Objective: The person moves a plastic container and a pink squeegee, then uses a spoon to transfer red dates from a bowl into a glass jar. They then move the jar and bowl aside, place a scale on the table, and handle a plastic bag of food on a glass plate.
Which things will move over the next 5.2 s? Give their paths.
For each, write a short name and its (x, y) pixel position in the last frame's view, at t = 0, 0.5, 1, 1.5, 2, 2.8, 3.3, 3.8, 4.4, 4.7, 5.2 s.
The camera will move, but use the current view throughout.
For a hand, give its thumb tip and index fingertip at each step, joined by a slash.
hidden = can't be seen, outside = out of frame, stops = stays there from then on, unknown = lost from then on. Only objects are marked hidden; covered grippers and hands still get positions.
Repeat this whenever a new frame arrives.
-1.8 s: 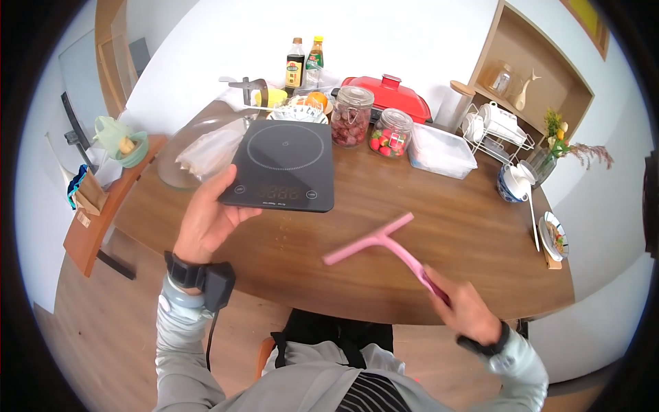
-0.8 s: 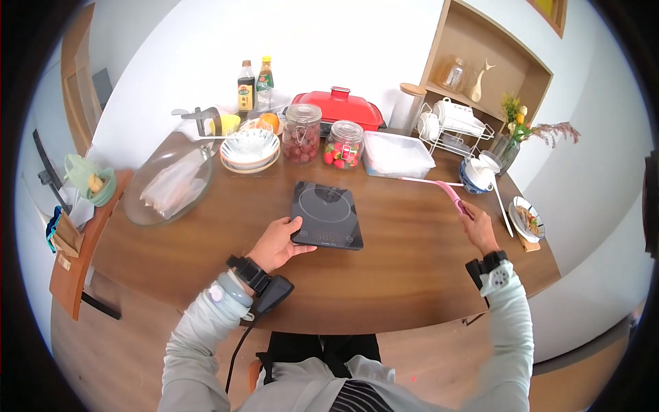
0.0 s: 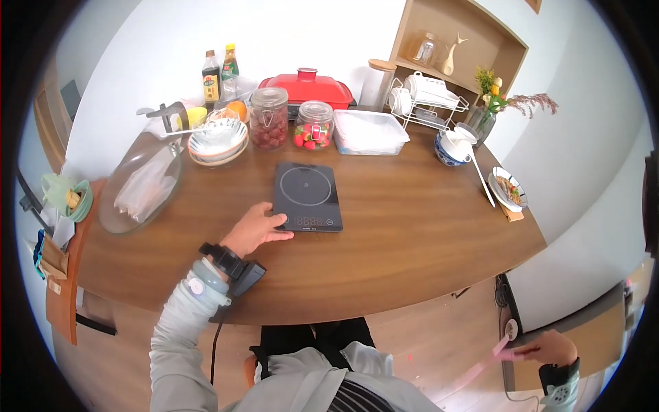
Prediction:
pink squeegee: (502, 354) (475, 191) (482, 211) (450, 165) (466, 253) (201, 231) (169, 257) (71, 342) hidden (121, 206) (394, 189)
left hand: (284, 212)/(280, 208) (279, 222)/(271, 214) (281, 230)/(275, 222) (280, 232)/(276, 223) (281, 236)/(277, 226) (267, 264)/(276, 261) (177, 281)/(179, 295) (77, 366)/(79, 374) unknown
right hand: (527, 349)/(524, 341) (496, 217)/(494, 206) (504, 227)/(499, 219) (454, 174)/(454, 171) (491, 284)/(489, 268) (271, 291)/(268, 251) (349, 271)/(342, 242) (345, 351)/(337, 352) (395, 339)/(395, 336) (362, 359)/(348, 354) (378, 246)/(380, 245)

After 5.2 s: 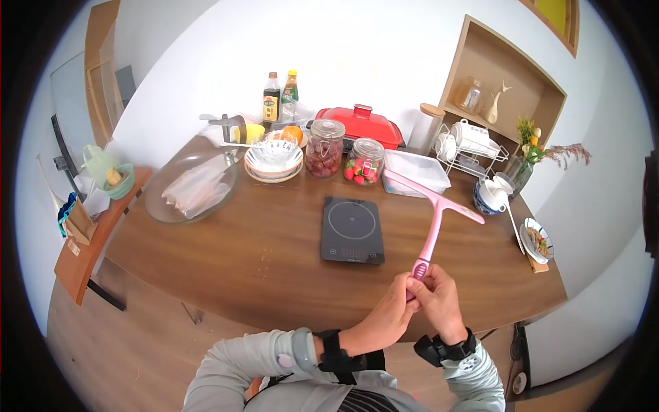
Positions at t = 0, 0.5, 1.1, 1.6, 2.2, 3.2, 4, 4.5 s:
pink squeegee: (433, 229) (451, 229) (466, 223) (474, 227) (461, 226) stops
round glass plate: (192, 185) (192, 185) (192, 185) (191, 188) (209, 217) (202, 215) stops
zip bag of dried food slices: (197, 187) (197, 187) (197, 187) (197, 187) (215, 220) (195, 196) (208, 216) (209, 202)
left hand: (418, 300)/(416, 274) (294, 243)/(288, 225) (184, 219)/(191, 224) (184, 216)/(192, 214) (193, 253)/(197, 247) (179, 184)/(180, 176) (189, 205)/(193, 196) (189, 192)/(191, 203)
right hand: (411, 278)/(413, 278) (457, 246)/(455, 250) (472, 239)/(471, 241) (482, 237)/(486, 239) (264, 226)/(249, 200) (197, 172)/(197, 167) (212, 209)/(217, 201) (217, 190)/(222, 183)

